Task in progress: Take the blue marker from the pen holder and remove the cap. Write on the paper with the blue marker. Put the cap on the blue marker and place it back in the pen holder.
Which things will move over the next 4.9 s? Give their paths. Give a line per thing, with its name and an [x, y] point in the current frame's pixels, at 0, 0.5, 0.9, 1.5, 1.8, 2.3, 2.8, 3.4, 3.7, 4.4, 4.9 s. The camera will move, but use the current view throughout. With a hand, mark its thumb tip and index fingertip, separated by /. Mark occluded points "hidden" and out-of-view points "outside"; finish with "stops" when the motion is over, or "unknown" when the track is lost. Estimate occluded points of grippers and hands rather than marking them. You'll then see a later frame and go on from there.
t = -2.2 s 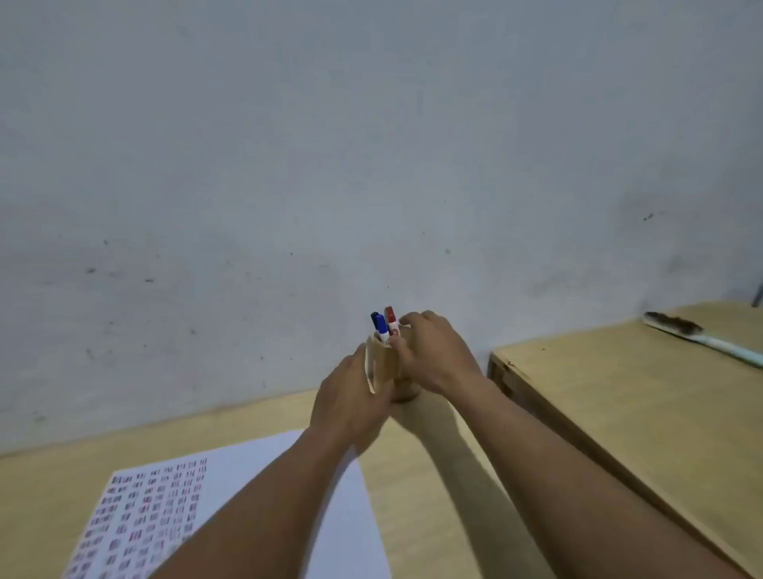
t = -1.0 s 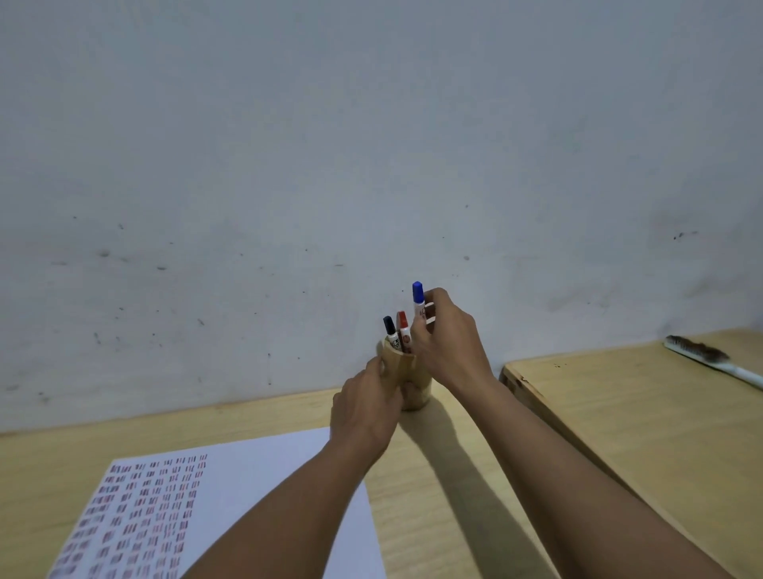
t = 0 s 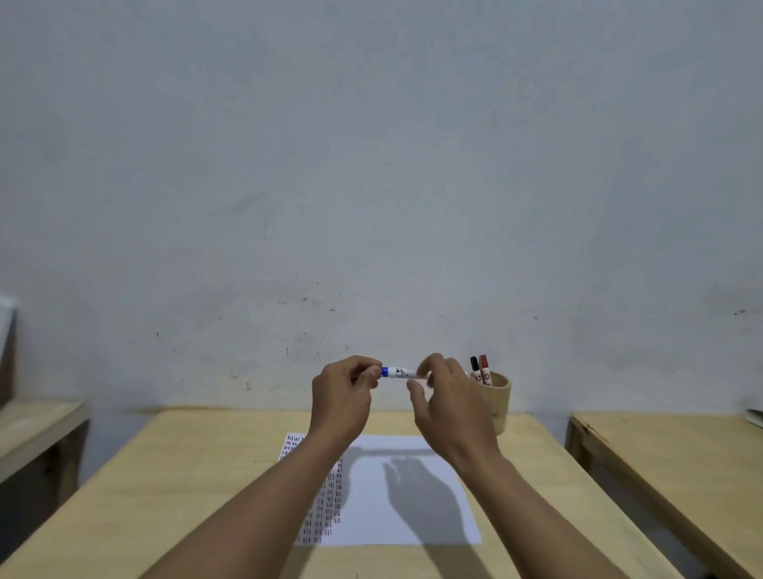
blue marker: [411, 374] [406, 401] [391, 410] [375, 428] [377, 447] [369, 478] [369, 481] [376, 449] [368, 447] [389, 422] [406, 423]
blue marker cap: [381, 371] [358, 399] [311, 416] [263, 454] [263, 459] [263, 459] [263, 459] [263, 459] [261, 457] [338, 423] [364, 417]
left hand: [373, 368]/[385, 369] [358, 399]/[365, 396] [314, 415]/[315, 408] [258, 452]/[272, 436] [241, 462]/[246, 450] [249, 494]/[254, 463] [251, 495]/[255, 466] [253, 460]/[256, 426] [255, 456]/[265, 448] [331, 419]/[336, 419] [356, 411]/[363, 417]
right hand: [412, 376]/[418, 376] [377, 389]/[373, 402] [363, 404]/[360, 414] [348, 431]/[342, 441] [351, 461]/[351, 475] [344, 499]/[360, 518] [345, 502]/[360, 518] [345, 460]/[350, 465] [350, 451]/[343, 461] [381, 415]/[372, 426] [388, 413]/[404, 418]

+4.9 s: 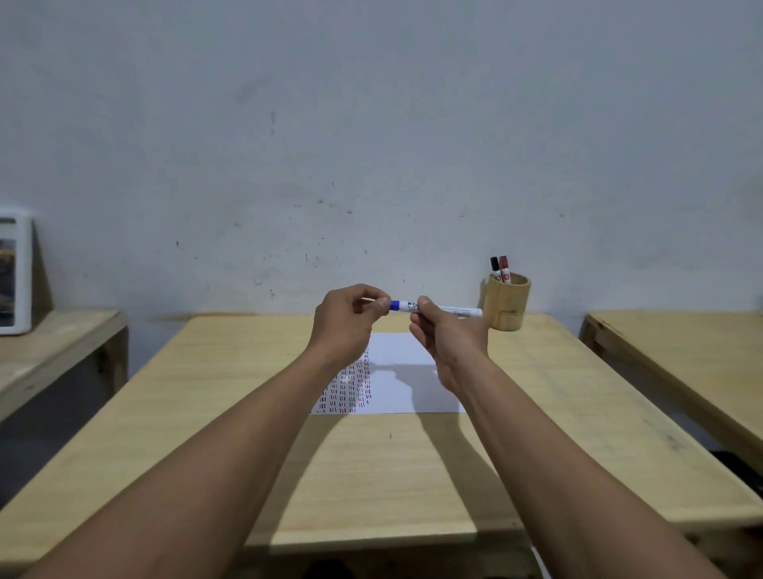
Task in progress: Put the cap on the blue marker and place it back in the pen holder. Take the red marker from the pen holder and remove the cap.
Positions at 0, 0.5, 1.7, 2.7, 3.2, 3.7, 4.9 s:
blue marker: [433, 309] [454, 294] [514, 272] [501, 278] stops
blue marker cap: [392, 304] [437, 273] [516, 259] [499, 265] stops
red marker: [505, 275] [505, 275] [505, 275] [524, 261] [509, 259] [457, 272] [396, 312]
red marker cap: [503, 261] [503, 261] [503, 261] [527, 237] [497, 227] [434, 259] hidden
left hand: [384, 298]/[391, 303] [424, 256]/[432, 267] [508, 305]/[505, 288] [513, 308]/[498, 284] [462, 255]/[465, 233] [430, 257]/[439, 254] [298, 332]/[302, 331]
right hand: [415, 300]/[429, 309] [448, 297]/[445, 298] [511, 270]/[514, 283] [524, 250]/[526, 251] [502, 241]/[503, 239] [460, 262]/[463, 259] [370, 310]/[364, 319]

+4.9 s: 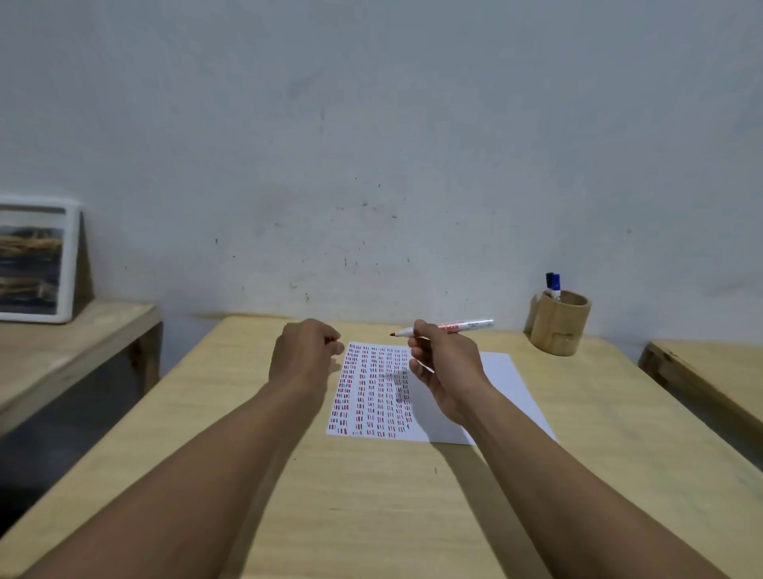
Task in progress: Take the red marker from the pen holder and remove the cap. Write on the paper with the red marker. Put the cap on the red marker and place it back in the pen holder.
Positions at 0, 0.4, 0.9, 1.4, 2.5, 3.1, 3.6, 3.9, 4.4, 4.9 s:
red marker: [445, 328] [445, 333] [453, 380] [448, 386] [461, 353] [473, 325] [505, 310] [517, 308] [553, 299] [605, 268]
red marker cap: hidden hidden [333, 362] [333, 362] hidden [402, 317] [452, 308] [470, 301] [534, 279] [614, 235]
left hand: [334, 342]/[338, 341] [325, 351]/[331, 336] [317, 386]/[318, 364] [320, 388]/[318, 366] [337, 357]/[343, 356] [395, 309]/[402, 312] [445, 299]/[450, 305] [466, 292]/[471, 298] [525, 263]/[530, 268] [560, 301]/[544, 289]
right hand: [415, 325]/[409, 334] [416, 333]/[409, 342] [429, 392]/[428, 408] [425, 399]/[432, 415] [433, 352]/[429, 364] [450, 317]/[442, 325] [478, 301]/[473, 311] [491, 296]/[494, 304] [553, 305]/[548, 301] [603, 263]/[600, 260]

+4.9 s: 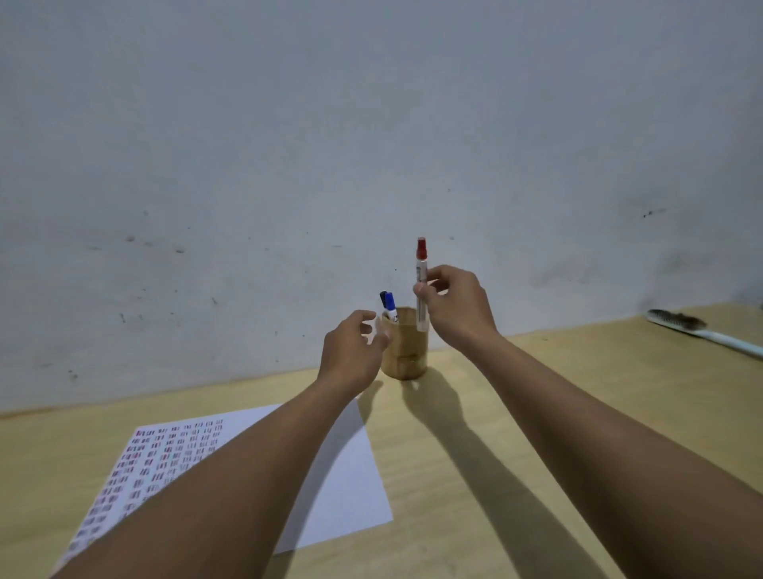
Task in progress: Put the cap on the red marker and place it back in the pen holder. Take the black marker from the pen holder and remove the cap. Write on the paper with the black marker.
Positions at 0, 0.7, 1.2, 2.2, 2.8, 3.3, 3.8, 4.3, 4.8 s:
red marker: [422, 284] [410, 309] [397, 309] stops
red marker cap: [422, 248] [408, 293] [394, 295] stops
black marker: [386, 313] [386, 313] [394, 310] [411, 306] [368, 305] [299, 322] [294, 350] [242, 398] [221, 435]
black marker cap: [383, 298] [383, 298] [383, 298] [412, 286] [340, 289] [250, 319] [210, 355] [136, 423] [73, 481]
left hand: [388, 326]/[375, 314] [410, 358]/[392, 331] [409, 357]/[395, 334] [412, 355]/[393, 333] [316, 296]/[321, 270] [243, 307]/[256, 313] [201, 351]/[210, 358] [68, 456]/[90, 447] [45, 489]/[45, 449]
right hand: [420, 279]/[420, 275] [412, 309]/[414, 310] [406, 316]/[394, 312] [410, 299]/[415, 300] [352, 303]/[355, 298] [283, 319]/[305, 359] [257, 345]/[247, 357] [204, 416]/[201, 426] [179, 469]/[180, 474]

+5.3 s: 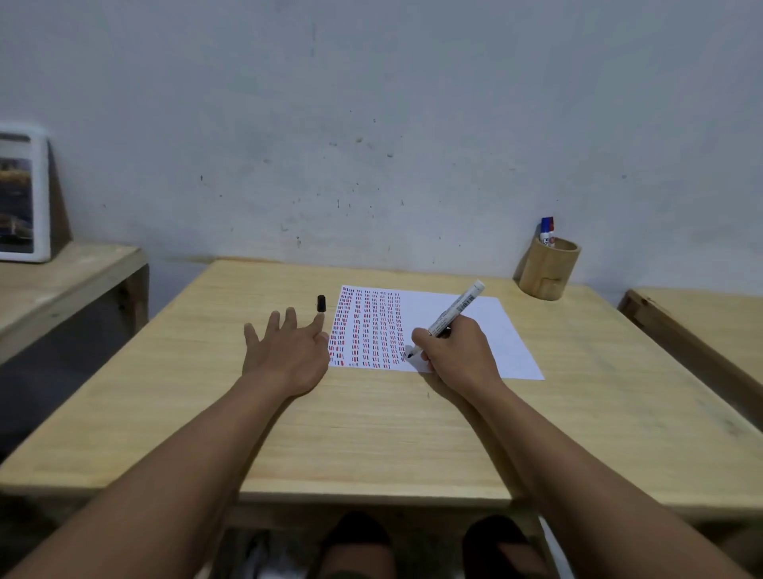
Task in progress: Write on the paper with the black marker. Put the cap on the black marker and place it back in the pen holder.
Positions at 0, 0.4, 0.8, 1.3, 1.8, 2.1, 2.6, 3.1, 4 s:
black marker: [447, 318] [444, 320] [444, 321] [454, 302] [455, 292] [477, 266] [506, 254] [504, 258] [582, 215]
black marker cap: [321, 303] [321, 303] [321, 303] [334, 295] [349, 287] [406, 264] [448, 253] [454, 250] [578, 186]
left hand: [321, 329]/[318, 308] [317, 331]/[318, 309] [316, 331]/[319, 309] [321, 294]/[317, 268] [339, 280]/[345, 281] [397, 263]/[405, 258] [439, 250]/[447, 249] [445, 243]/[454, 247] [527, 228]/[526, 229]
right hand: [421, 335]/[432, 350] [417, 336]/[432, 354] [420, 337]/[432, 353] [425, 306]/[421, 316] [430, 291]/[424, 300] [448, 260]/[445, 266] [479, 242]/[477, 252] [478, 246]/[477, 257] [579, 217]/[570, 229]

